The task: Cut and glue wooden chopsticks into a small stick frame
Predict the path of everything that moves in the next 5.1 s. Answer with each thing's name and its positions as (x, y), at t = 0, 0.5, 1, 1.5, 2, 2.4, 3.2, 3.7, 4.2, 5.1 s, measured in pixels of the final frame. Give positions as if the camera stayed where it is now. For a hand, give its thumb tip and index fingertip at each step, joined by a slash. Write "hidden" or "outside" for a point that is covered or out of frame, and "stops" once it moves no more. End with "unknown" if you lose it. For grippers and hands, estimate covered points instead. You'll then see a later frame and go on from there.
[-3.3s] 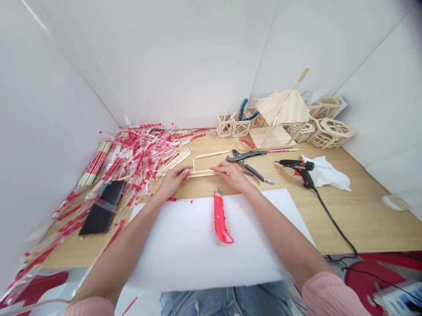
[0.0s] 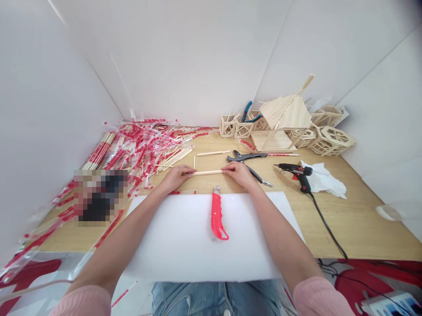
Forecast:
single wooden chopstick: hidden hidden (206, 171) (199, 165) (190, 164) stops
short wooden stick piece: (194, 162) (194, 162) (194, 162) (192, 160) (187, 158) stops
left hand: (193, 175)/(197, 172) (195, 175)/(197, 173) (196, 174)/(197, 174) (186, 169)/(188, 167) (204, 180)/(206, 178) (201, 185)/(204, 179) (196, 183)/(199, 182) stops

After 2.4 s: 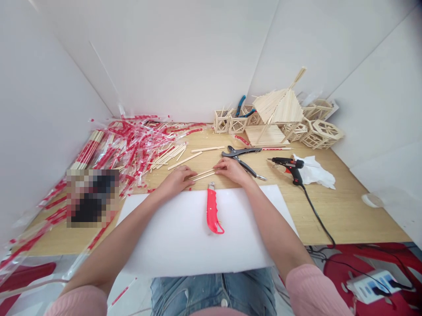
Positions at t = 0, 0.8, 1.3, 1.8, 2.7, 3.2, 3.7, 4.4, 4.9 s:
black hot glue gun: (292, 165) (292, 165) (292, 165) (292, 165) (292, 165) (292, 165) (292, 165) (220, 174) (214, 173)
right hand: (216, 172)/(213, 168) (218, 170)/(215, 170) (218, 171)/(215, 170) (223, 164)/(219, 162) (215, 171)/(213, 171) (223, 166)/(219, 166) (288, 176)/(298, 175) (216, 182)/(219, 184) (211, 181)/(214, 182)

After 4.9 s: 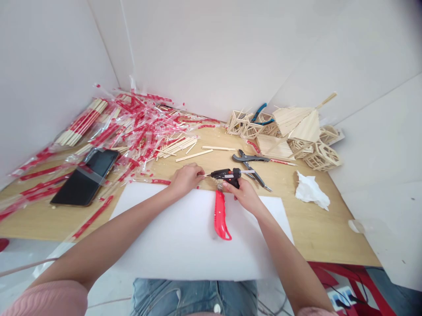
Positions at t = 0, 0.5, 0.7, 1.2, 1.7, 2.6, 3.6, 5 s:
black hot glue gun: (229, 176) (229, 175) (229, 175) (231, 174) (231, 175) (238, 174) (249, 174) (231, 172)
pair of wooden chopsticks: (207, 176) (208, 177) (208, 176) (209, 175) (209, 175) (212, 175) (216, 174) (207, 175)
right hand: (225, 184)/(225, 184) (225, 183)/(225, 183) (226, 182)/(226, 182) (228, 181)/(230, 185) (228, 181)/(231, 185) (233, 180)/(239, 186) (243, 179)/(246, 183) (227, 179)/(233, 185)

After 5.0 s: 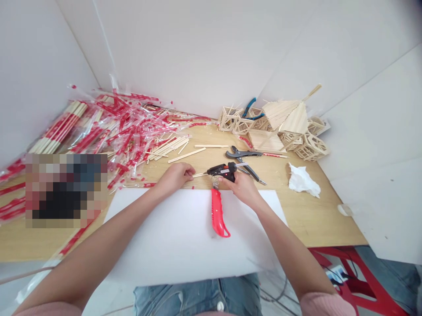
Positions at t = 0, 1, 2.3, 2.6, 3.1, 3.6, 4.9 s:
black hot glue gun: (225, 170) (214, 171) (221, 171) (232, 170) (287, 180) stops
right hand: (221, 178)/(228, 183) (210, 179)/(217, 184) (217, 178)/(225, 184) (228, 177)/(231, 180) (279, 183)/(279, 182) unknown

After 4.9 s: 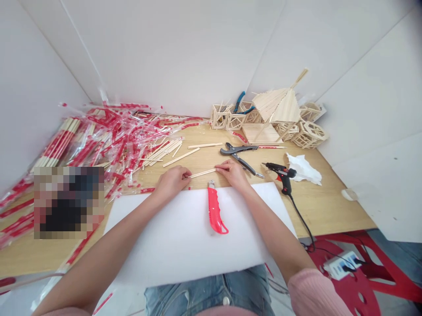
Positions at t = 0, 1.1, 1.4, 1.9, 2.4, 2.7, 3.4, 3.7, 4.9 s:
black hot glue gun: (283, 174) (283, 174) (283, 174) (283, 174) (284, 173) (291, 166) (210, 176) (210, 176) (224, 172)
pair of wooden chopsticks: (203, 173) (203, 173) (202, 173) (204, 174) (203, 173) (203, 174) (192, 178) (191, 178) (198, 175)
right hand: (218, 169)/(215, 167) (218, 170)/(215, 168) (218, 170)/(215, 165) (236, 167)/(235, 166) (278, 178)/(283, 177) (280, 170)/(282, 167) (207, 184)/(212, 189) (207, 184)/(213, 191) (220, 180)/(225, 188)

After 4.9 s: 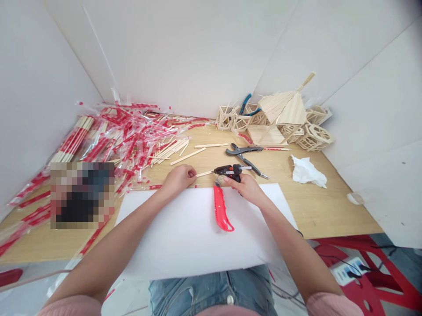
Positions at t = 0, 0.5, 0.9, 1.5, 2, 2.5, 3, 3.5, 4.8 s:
black hot glue gun: (231, 171) (237, 170) (240, 170) (226, 172) (241, 169) (218, 173) (216, 173) (226, 171) (236, 171)
right hand: (226, 179)/(231, 187) (233, 177)/(236, 183) (237, 176)/(237, 178) (223, 179)/(226, 187) (237, 174)/(238, 177) (214, 181)/(219, 189) (212, 181)/(219, 190) (221, 178)/(224, 186) (233, 177)/(238, 186)

